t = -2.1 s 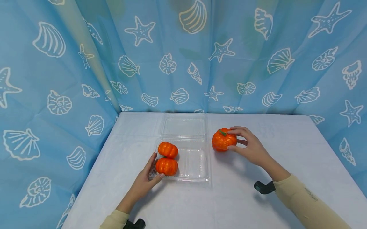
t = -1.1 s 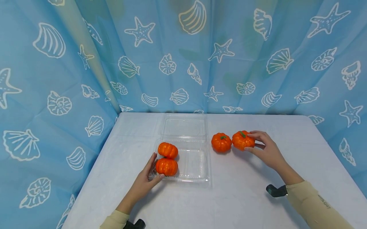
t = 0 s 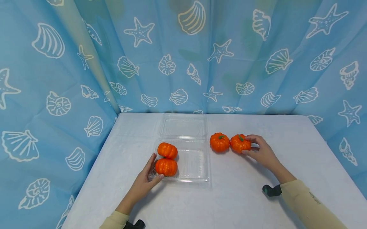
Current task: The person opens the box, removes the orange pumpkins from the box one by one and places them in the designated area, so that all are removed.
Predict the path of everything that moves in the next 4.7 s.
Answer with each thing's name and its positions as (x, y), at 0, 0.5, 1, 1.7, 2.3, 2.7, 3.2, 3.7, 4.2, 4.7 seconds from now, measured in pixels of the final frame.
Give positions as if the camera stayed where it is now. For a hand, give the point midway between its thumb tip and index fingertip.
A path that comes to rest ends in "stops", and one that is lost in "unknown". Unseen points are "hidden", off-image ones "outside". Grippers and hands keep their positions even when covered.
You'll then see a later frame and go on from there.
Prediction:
right hand: (244, 143) (245, 141) (239, 139) (218, 138) (201, 134) (190, 133) (179, 135) (171, 144) (167, 150) (174, 149)

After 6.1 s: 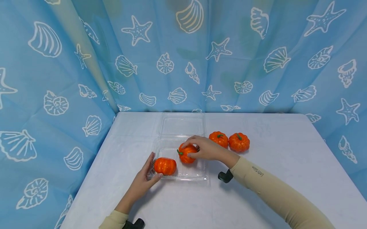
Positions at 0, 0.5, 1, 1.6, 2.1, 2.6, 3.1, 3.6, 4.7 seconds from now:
small orange pumpkin: (188, 153) (188, 153) (189, 150) (197, 145) (205, 143) (216, 144) (220, 153) (220, 157) (218, 158)
right hand: (188, 151) (188, 150) (191, 148) (200, 144) (209, 142) (220, 142) (224, 151) (226, 155) (226, 156)

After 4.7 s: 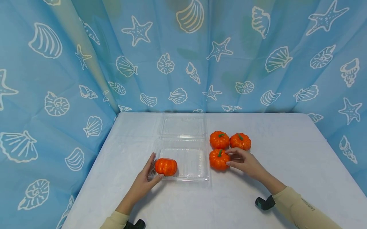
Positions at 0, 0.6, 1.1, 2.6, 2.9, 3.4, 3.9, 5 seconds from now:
small orange pumpkin: (166, 167) (166, 167) (166, 167) (166, 167) (166, 167) (166, 167) (167, 167) (178, 158)
right hand: (227, 157) (227, 152) (220, 147) (174, 143) (169, 150) (166, 161) (168, 165) (181, 154)

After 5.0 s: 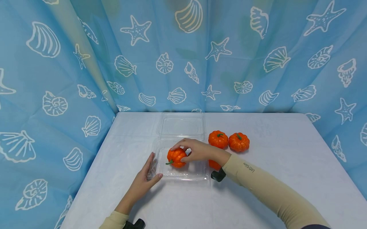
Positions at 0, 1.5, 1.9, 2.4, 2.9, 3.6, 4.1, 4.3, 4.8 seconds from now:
small orange pumpkin: (177, 158) (181, 155) (184, 151) (193, 146) (205, 142) (227, 143) (240, 150) (241, 154) (240, 158)
right hand: (179, 154) (183, 151) (187, 147) (197, 142) (209, 137) (233, 137) (245, 145) (246, 149) (246, 153)

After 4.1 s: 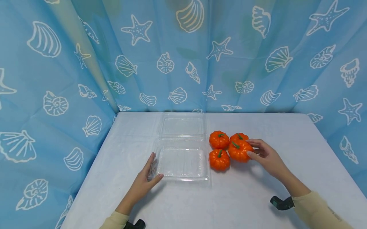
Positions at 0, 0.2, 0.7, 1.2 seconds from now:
small orange pumpkin: (241, 151) (242, 155) (241, 159) (239, 160)
right hand: (246, 145) (247, 149) (247, 154) (246, 156)

